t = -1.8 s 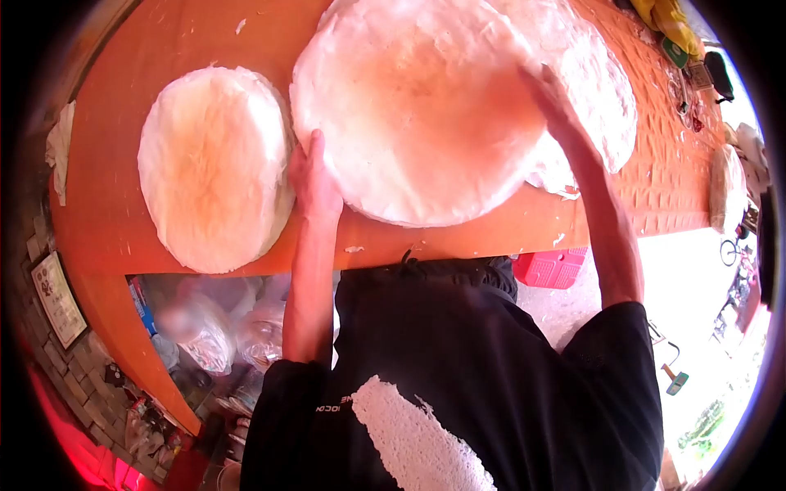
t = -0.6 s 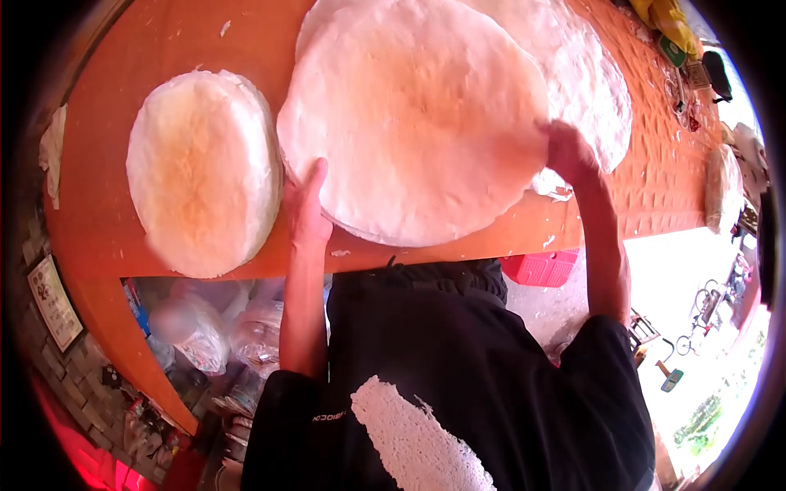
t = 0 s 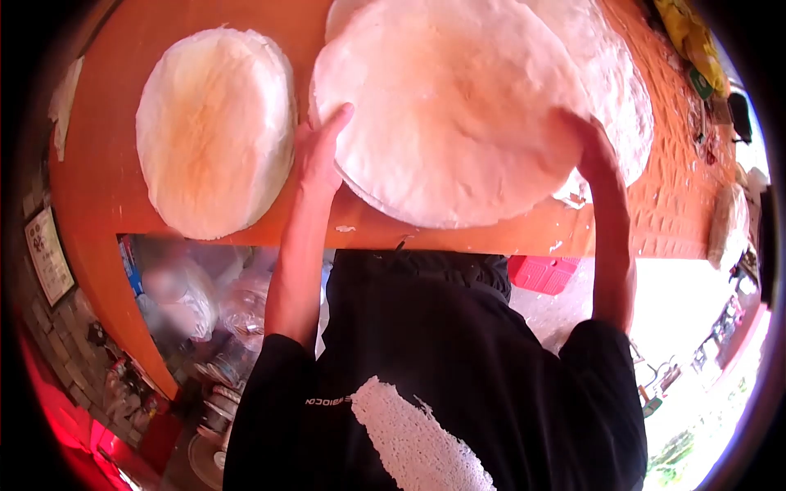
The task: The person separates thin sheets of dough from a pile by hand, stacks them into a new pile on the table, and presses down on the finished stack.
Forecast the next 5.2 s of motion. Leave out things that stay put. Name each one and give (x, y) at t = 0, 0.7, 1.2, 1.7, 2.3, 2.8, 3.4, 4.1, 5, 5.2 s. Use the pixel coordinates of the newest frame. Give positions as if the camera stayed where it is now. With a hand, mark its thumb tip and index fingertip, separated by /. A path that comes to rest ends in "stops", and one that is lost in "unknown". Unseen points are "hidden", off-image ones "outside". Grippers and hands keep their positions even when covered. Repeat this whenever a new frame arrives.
bunch of thin round dough sheets: (448, 104) (278, 107) (206, 148) (213, 137) stops
bunch of thin round dough sheets: hidden hidden hidden hidden (547, 85) (557, 30) (511, 70) (488, 85) (498, 83) (490, 92)
left hand: (350, 111)/(343, 100) (150, 162)/(159, 143) (147, 201)/(148, 194) (164, 196)/(171, 189) (136, 198)/(129, 190) (404, 172)/(410, 156) (465, 114)/(474, 113) (432, 127)/(440, 121) (415, 119)/(441, 120) (414, 105)/(451, 109)
right hand: (569, 114)/(555, 110) outside (230, 79)/(257, 59) (241, 78)/(255, 40) (534, 153)/(549, 124) (634, 104)/(631, 91) (506, 141)/(510, 133) unknown

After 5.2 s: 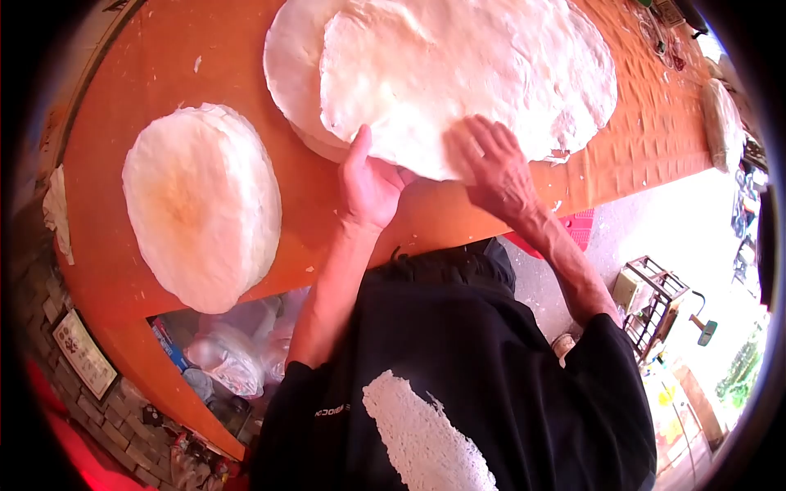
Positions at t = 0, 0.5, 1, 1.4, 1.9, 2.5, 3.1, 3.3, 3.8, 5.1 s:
bunch of thin round dough sheets: (427, 83) (447, 21) (453, 53) (451, 57) (472, 67) (446, 73) (438, 84) (438, 75) (395, 31) (399, 3)
left hand: (359, 124)/(398, 114) (404, 127)/(412, 125) (437, 121)/(435, 121) (447, 96)/(440, 86) (438, 103)/(449, 100) (395, 146)/(423, 144) (382, 148)/(413, 139) (370, 139)/(405, 130) (330, 149)/(340, 145) (311, 166)/(320, 161)
right hand: (466, 170)/(456, 133) (525, 69)/(502, 57) (506, 110)/(494, 98) (468, 131)/(480, 91) (604, 15)/(612, 20) (473, 151)/(473, 151) (472, 190)/(470, 160) (481, 172)/(478, 154) (452, 70)/(439, 70) (420, 33)/(408, 30)

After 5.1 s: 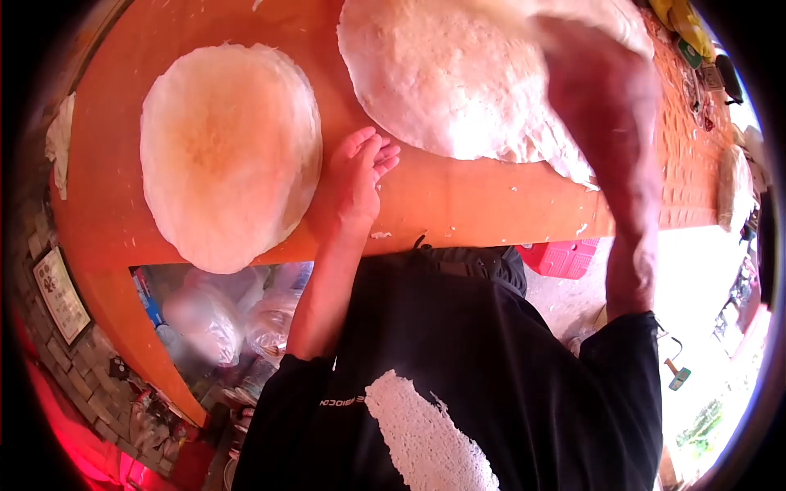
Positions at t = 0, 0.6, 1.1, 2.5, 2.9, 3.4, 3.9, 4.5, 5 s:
bunch of thin round dough sheets: (540, 12) (452, 57) (462, 53) hidden (451, 59) (455, 42) (669, 3) outside outside
left hand: (371, 135)/(377, 132) (389, 117)/(416, 116) (411, 110)/(407, 99) unknown
right hand: (551, 46)/(539, 38) (437, 118)/(443, 113) (538, 78)/(559, 65) unknown

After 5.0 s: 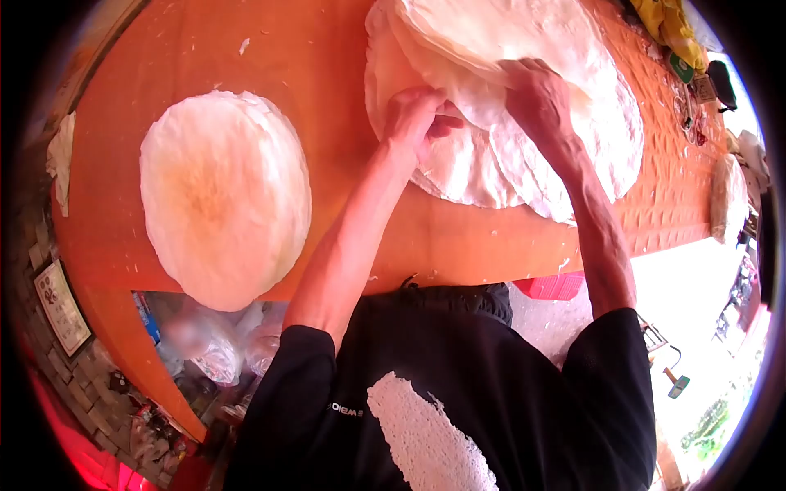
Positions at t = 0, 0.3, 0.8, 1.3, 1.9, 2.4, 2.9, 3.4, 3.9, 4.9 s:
bunch of thin round dough sheets: (491, 31) (489, 39) (493, 27) (497, 116) (516, 154) (482, 219) (436, 154) (432, 158) (235, 227) (225, 202)
left hand: (440, 91)/(443, 93) (451, 84)/(457, 88) (453, 103)/(463, 103) (459, 192)/(465, 179) (473, 245)/(473, 220) (328, 211)/(350, 179) (354, 201)/(348, 182) (357, 208)/(346, 183) (160, 285)/(157, 261) (179, 263)/(187, 248)
right hand: (514, 86)/(501, 70) (497, 82)/(488, 70) (540, 53)/(540, 51) (504, 199)/(503, 195) (449, 206)/(461, 166) (618, 211)/(606, 171) (539, 147)/(534, 135) (547, 133)/(536, 121) (314, 52)/(304, 34) (258, 132)/(280, 104)

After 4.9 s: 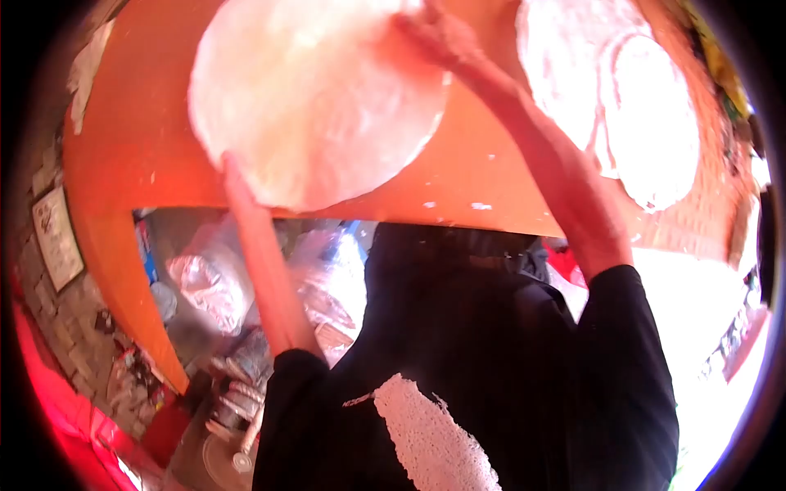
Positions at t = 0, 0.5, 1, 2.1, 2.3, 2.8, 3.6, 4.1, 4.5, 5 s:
bunch of thin round dough sheets: (655, 120) (662, 122) (671, 125) (649, 137) (642, 128) (645, 121) (629, 90) (635, 90) (636, 94) (635, 111)
left hand: (229, 152)/(240, 141) (230, 173)/(219, 158) (548, 160)/(546, 142) (601, 142)/(605, 138) (584, 143)/(591, 147) (595, 139)/(592, 140) (554, 113)/(556, 116) (577, 122)/(581, 112) (598, 119)/(592, 113) (587, 135)/(594, 137)
right hand: (397, 19)/(419, 6) (621, 178)/(640, 146) (653, 182)/(653, 173) (663, 150)/(658, 144) (725, 179)/(722, 161) (595, 182)/(597, 171) (623, 139)/(620, 140) (617, 138)/(615, 130) (619, 142)/(626, 124) (716, 155)/(711, 142)

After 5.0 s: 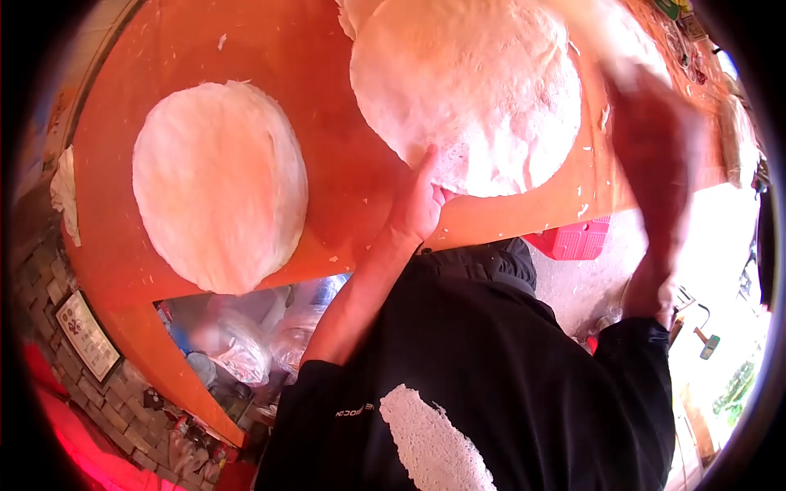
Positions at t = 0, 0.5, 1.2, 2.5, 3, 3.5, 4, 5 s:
bunch of thin round dough sheets: (464, 92) (470, 85) outside (453, 17) (427, 56) (426, 106) (429, 76) (417, 98)
left hand: (436, 143)/(458, 136) (439, 150)/(449, 143) (378, 104)/(396, 105) (419, 80)/(430, 73) (398, 115)/(402, 94) (408, 146)/(408, 128) (393, 172)/(413, 164) (334, 179)/(377, 142)
right hand: (613, 84)/(598, 67) (448, 192)/(454, 164) unknown

